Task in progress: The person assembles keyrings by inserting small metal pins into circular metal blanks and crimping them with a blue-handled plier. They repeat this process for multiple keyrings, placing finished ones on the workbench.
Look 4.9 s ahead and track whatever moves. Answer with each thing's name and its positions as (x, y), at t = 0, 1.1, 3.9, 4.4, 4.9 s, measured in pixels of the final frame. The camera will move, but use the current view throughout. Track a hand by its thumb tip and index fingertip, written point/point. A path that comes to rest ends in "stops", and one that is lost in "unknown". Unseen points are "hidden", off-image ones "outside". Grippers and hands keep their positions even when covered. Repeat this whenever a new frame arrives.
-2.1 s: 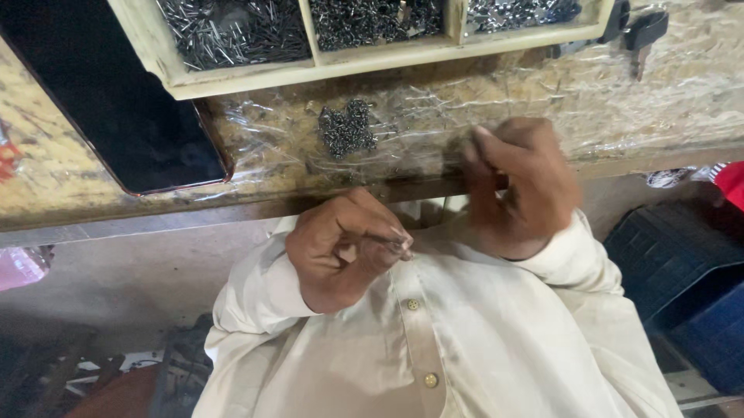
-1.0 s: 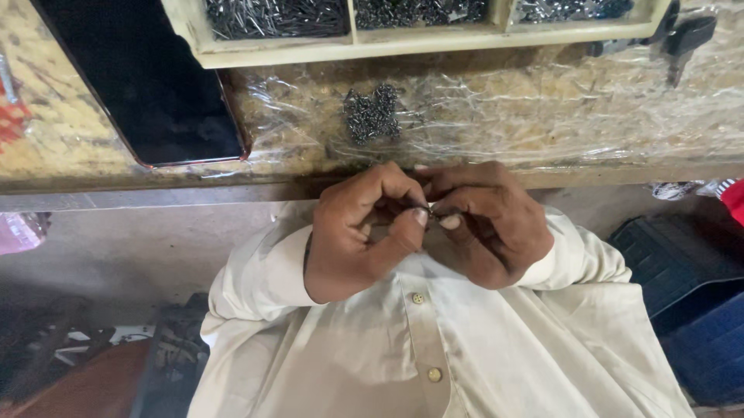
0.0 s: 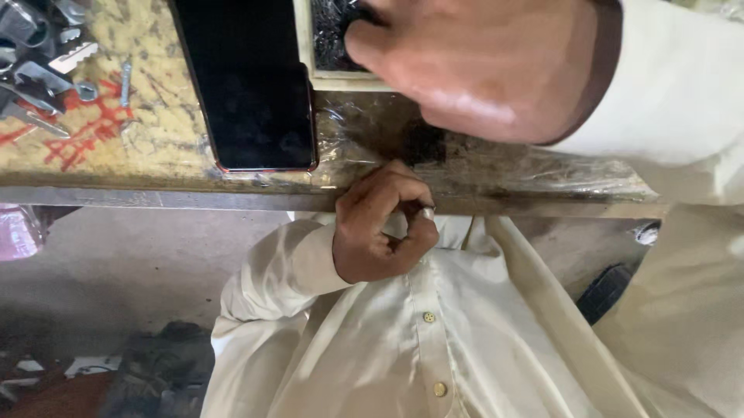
small metal lock plug: (425, 209) hidden (453, 204) (451, 199) (448, 214)
left hand: (425, 209)/(425, 201) (431, 238)/(427, 237) (446, 208)/(451, 194) (441, 204)/(448, 192) (436, 220)/(445, 207)
right hand: (425, 78)/(399, 35) (486, 215)/(488, 210) unknown

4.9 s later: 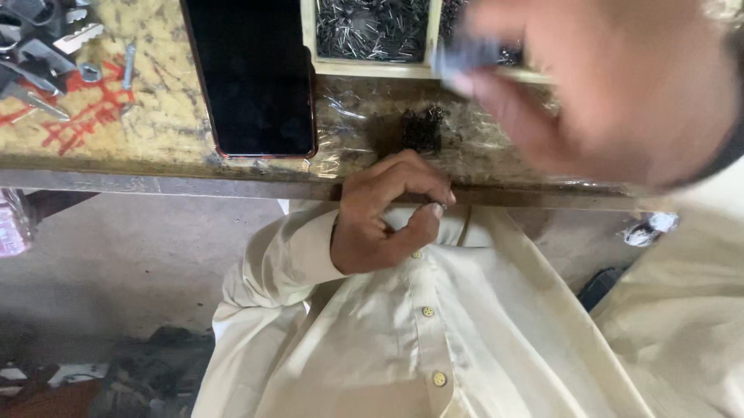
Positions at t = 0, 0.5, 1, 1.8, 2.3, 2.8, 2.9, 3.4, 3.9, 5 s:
small metal lock plug: (442, 206) (429, 237) (449, 237) hidden hidden hidden hidden hidden hidden hidden
grey metal lock barrel: (465, 56) (448, 226) (457, 239) (483, 229) hidden hidden hidden hidden (455, 254) (433, 222)
blue lock cap: hidden hidden hidden hidden hidden hidden (510, 173) (464, 212) (479, 262) hidden
black keys on a ring with lock cylinder: (649, 93) (649, 93) (649, 93) (649, 93) (649, 93) (649, 93) (649, 93) (649, 93) (649, 93) (522, 210)
left hand: (431, 212)/(439, 198) (422, 241)/(431, 237) (438, 242)/(439, 234) (466, 244)/(466, 219) (450, 235)/(455, 231) (442, 230)/(448, 221) (432, 223)/(440, 214) (429, 210)/(439, 199) (461, 278)/(477, 236) (436, 222)/(434, 204)
right hand: (474, 87)/(462, 63) (473, 218)/(461, 198) (454, 249)/(446, 221) (484, 222)/(489, 208) unknown

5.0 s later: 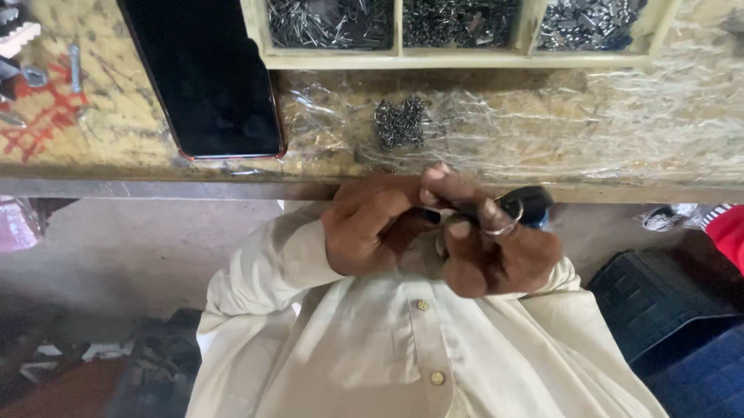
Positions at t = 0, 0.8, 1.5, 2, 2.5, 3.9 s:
black keys on a ring with lock cylinder: (509, 211) (492, 209) (497, 193) (462, 191) hidden hidden
left hand: (430, 215)/(424, 198) (423, 214)/(429, 189) (434, 209)/(423, 195) (429, 232)/(411, 190) (441, 252)/(392, 145) (419, 255)/(419, 242)
right hand: (458, 217)/(494, 183) (458, 233)/(450, 218) (484, 231)/(488, 206) (463, 226)/(466, 186) unknown

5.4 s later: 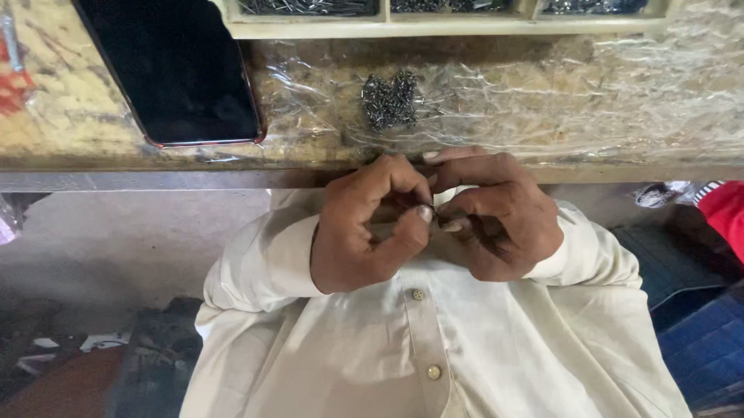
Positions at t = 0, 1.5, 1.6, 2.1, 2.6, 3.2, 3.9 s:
small metal lock plug: (431, 211) (414, 178) (416, 177) (417, 164) (412, 154) (425, 196) (432, 195)
left hand: (420, 216)/(418, 203) (405, 180)/(404, 165) (410, 182)/(410, 165) (410, 169)/(407, 156) (397, 156)/(399, 149) (411, 201)/(411, 196) (420, 198)/(421, 191)
right hand: (444, 223)/(466, 204) (413, 15)/outside (413, 7)/outside outside outside (413, 219)/(458, 195) (450, 192)/(466, 176)

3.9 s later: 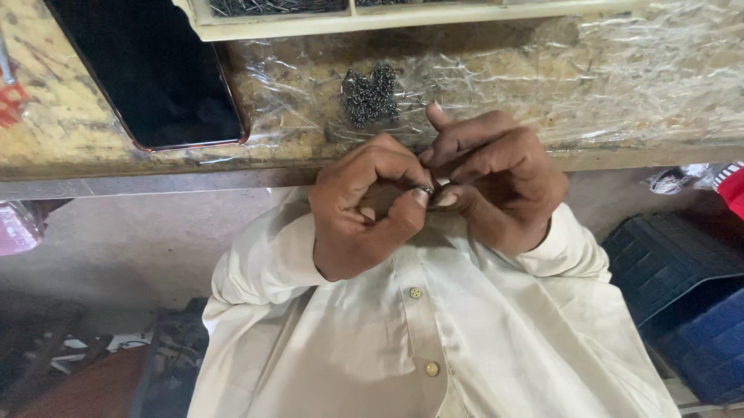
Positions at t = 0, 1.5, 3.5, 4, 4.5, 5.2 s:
small metal lock plug: (425, 189) (412, 180) hidden hidden hidden hidden
left hand: (414, 193)/(414, 186) (404, 184)/(404, 174) (423, 214)/(426, 207) (433, 199)/(442, 190) (417, 193)/(420, 183) (398, 179)/(389, 176)

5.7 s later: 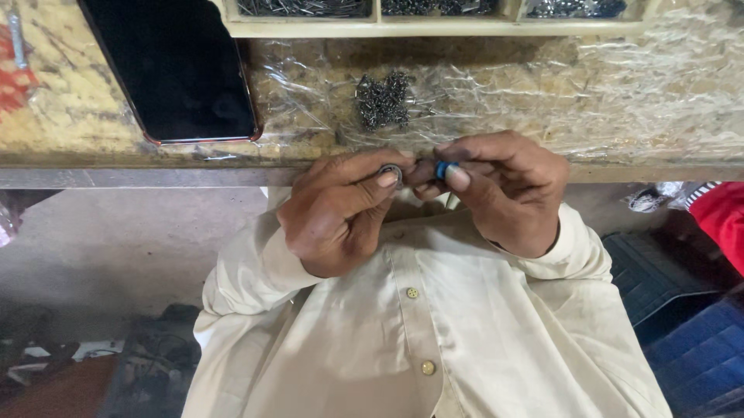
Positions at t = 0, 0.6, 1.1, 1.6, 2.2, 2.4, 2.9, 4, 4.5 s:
grey metal lock barrel: (389, 176) (410, 194) (421, 231) (401, 187) (412, 193) (416, 194) (422, 198) (436, 199) hidden
blue lock cap: (445, 171) (424, 191) (444, 233) (414, 187) hidden hidden hidden (454, 204) hidden
black keys on a ring: hidden hidden hidden hidden (474, 169) (476, 165) (478, 187) (479, 191) hidden
left hand: (395, 183)/(391, 178) (400, 188)/(405, 163) (430, 241)/(439, 216) (418, 193)/(421, 171) (396, 196)/(404, 174) (392, 205)/(408, 175) (413, 204)/(416, 171) (419, 219)/(408, 165) (428, 213)/(409, 158)
right hand: (463, 177)/(458, 152) (428, 202)/(442, 174) (438, 240)/(454, 221) unknown

